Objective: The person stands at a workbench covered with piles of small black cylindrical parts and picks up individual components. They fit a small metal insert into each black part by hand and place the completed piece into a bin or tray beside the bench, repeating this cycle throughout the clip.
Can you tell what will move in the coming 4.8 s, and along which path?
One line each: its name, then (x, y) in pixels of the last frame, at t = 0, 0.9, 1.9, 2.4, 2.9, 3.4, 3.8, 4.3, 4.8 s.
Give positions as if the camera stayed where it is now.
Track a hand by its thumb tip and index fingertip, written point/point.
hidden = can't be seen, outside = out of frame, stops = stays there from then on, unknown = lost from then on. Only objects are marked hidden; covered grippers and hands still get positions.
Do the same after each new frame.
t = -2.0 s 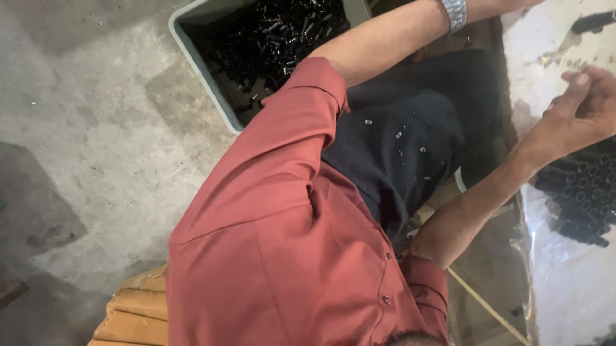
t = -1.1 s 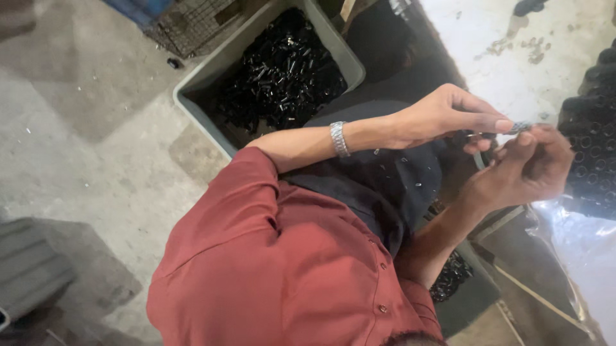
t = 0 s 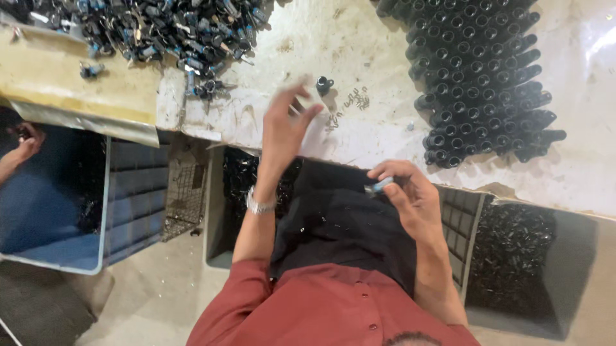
black cylindrical housing: (324, 86) (363, 188) hidden hidden hidden hidden hidden hidden hidden
grey and blue lock core with keys: hidden hidden (273, 80) (343, 135) (380, 168) (426, 199) (437, 169) hidden hidden
black cylindrical housing: hidden hidden hidden hidden hidden hidden (395, 144) (380, 182) (254, 194)
left hand: (322, 115)/(318, 101) (357, 199)/(371, 183) (278, 94)/(267, 80) (336, 136)/(341, 127) (370, 172)/(380, 171) (404, 134)/(400, 128) (396, 149)/(410, 127) (375, 199)/(397, 172) (264, 180)/(269, 171)
right hand: (387, 186)/(383, 177) (363, 204)/(367, 200) (365, 137)/(371, 134) (374, 155)/(380, 151) (388, 166)/(395, 163) (435, 205)/(434, 194) (438, 179)/(439, 161) (385, 188)/(391, 182) (355, 137)/(365, 105)

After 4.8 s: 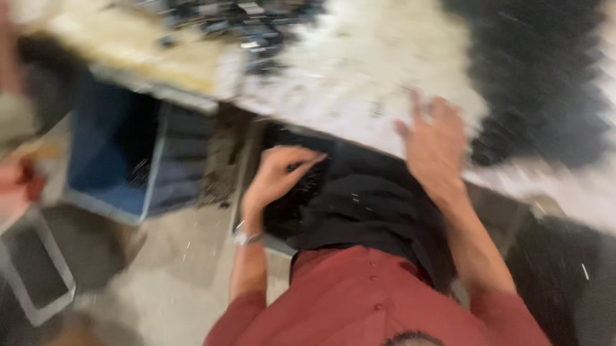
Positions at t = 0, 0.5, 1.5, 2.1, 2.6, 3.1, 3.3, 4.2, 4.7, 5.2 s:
grey and blue lock core with keys: hidden (309, 77) (391, 165) (408, 181) (446, 212) (509, 227) (488, 209) hidden hidden hidden
black cylindrical housing: hidden hidden hidden hidden (478, 163) (482, 158) (462, 181) (304, 165) hidden hidden
grey and blue lock core with keys: hidden hidden (303, 81) (303, 81) (303, 81) (303, 81) (303, 81) (303, 81) (315, 78) (355, 142)
left hand: (304, 155)/(310, 148) (298, 83)/(303, 68) (377, 155)/(382, 161) (403, 186)/(403, 180) (438, 219)/(441, 205) (480, 169)/(486, 151) (460, 189)/(467, 171) (307, 174)/(315, 162) (321, 86)/(313, 76) (359, 151)/(354, 132)
right hand: (397, 125)/(412, 94) (414, 123)/(417, 116) (412, 175)/(417, 169) (420, 188)/(425, 182) (447, 212)/(457, 201) (517, 225)/(504, 217) (489, 224)/(490, 205) (381, 157)/(390, 140) (421, 156)/(423, 152) (412, 176)/(407, 161)

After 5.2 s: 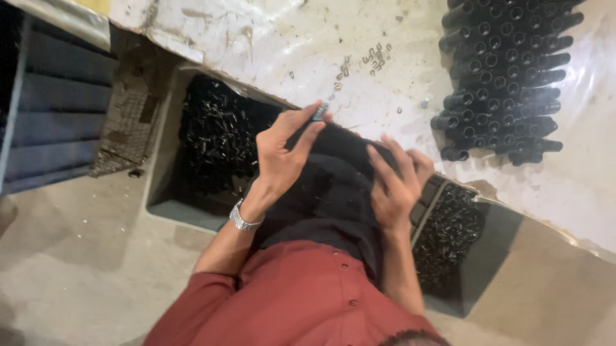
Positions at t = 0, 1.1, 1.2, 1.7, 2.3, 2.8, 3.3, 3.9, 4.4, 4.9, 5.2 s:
grey and blue lock core with keys: (320, 112) (390, 160) (392, 158) (421, 180) (432, 184) hidden hidden hidden hidden hidden hidden
black cylindrical housing: hidden hidden hidden hidden (418, 173) (384, 172) hidden hidden hidden hidden hidden
left hand: (322, 124)/(320, 100) (380, 169)/(389, 154) (378, 169)/(388, 155) (398, 194)/(416, 173) (417, 180)/(411, 167) (363, 181)/(375, 173) (310, 237)/(313, 184) (236, 256)/(259, 249) (267, 236)/(289, 242) outside outside
right hand: (376, 157)/(375, 141) (395, 165)/(402, 161) (394, 166)/(401, 164) (421, 184)/(416, 177) (438, 194)/(436, 185) (366, 186)/(374, 176) (367, 141)/(396, 119) (369, 158)/(375, 157) (367, 159)/(373, 157) (393, 178)/(395, 172) (388, 188)/(392, 180)

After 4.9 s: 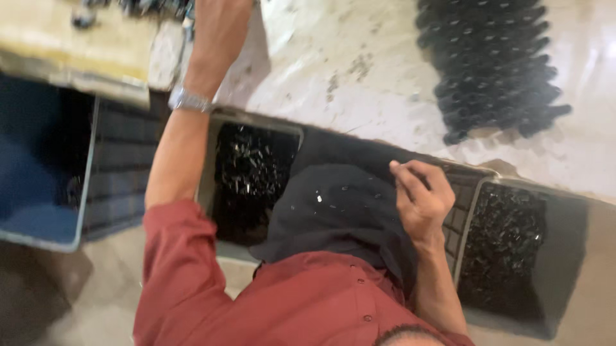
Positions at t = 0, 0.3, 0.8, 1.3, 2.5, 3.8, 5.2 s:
grey and blue lock core with keys: hidden outside (324, 79) (407, 174) (445, 184) (339, 165) (379, 162)
left hand: (238, 9)/(243, 7) (251, 21)/(261, 15) (352, 140)/(351, 128) (396, 177)/(398, 167) (416, 194)/(420, 183) (330, 170)/(339, 165) (360, 174)/(372, 158)
right hand: (397, 171)/(396, 163) (395, 181)/(395, 172) (403, 178)/(409, 174) (411, 180)/(418, 177) (448, 195)/(442, 180) (369, 131)/(363, 115) (384, 168)/(394, 159)

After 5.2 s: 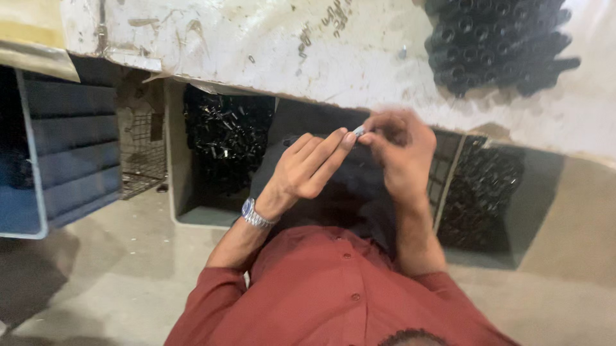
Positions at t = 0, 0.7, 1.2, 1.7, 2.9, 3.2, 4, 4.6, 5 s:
grey and blue lock core with keys: (358, 132) (505, 144) (385, 140) hidden hidden hidden hidden hidden hidden
black cylindrical housing: hidden (440, 31) (378, 132) (254, 175) hidden hidden hidden hidden hidden
grey and blue lock core with keys: hidden hidden hidden hidden (243, 3) (360, 115) (420, 156) (393, 137) hidden
black cylindrical housing: hidden hidden hidden hidden hidden hidden hidden (385, 127) (363, 138)
left hand: (337, 147)/(349, 131) (438, 46)/(445, 19) (373, 140)/(377, 116) (259, 162)/(261, 119) (251, 1)/outside (347, 117)/(359, 110) (411, 95)/(415, 84) (384, 136)/(390, 117) (347, 146)/(368, 117)
right hand: (365, 137)/(375, 126) (493, 159)/(503, 126) (395, 148)/(401, 142) (326, 140)/(325, 123) (390, 112)/(404, 98) (375, 120)/(381, 115) (427, 164)/(428, 151) (403, 145)/(404, 135) (359, 143)/(371, 138)

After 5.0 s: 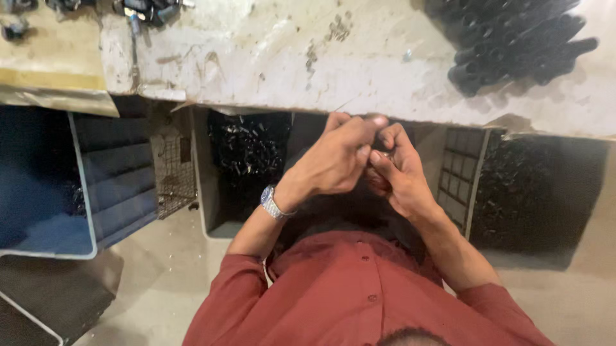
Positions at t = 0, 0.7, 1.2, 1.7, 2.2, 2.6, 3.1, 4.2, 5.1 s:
handful of lock cores with keys: hidden hidden outside outside outside (238, 1) (227, 1) stops
grey and blue lock core with keys: hidden hidden hidden hidden hidden hidden outside (357, 115) (425, 145)
left hand: (362, 152)/(379, 121) outside outside outside outside outside outside (347, 112)/(356, 112) (416, 151)/(409, 148)
right hand: (373, 148)/(386, 142) (366, 58)/(368, 48) (377, 53)/(369, 32) (378, 57)/(372, 41) (377, 57)/(372, 45) (366, 62)/(363, 51) (373, 62)/(375, 53) (375, 113)/(381, 111) (435, 146)/(445, 138)

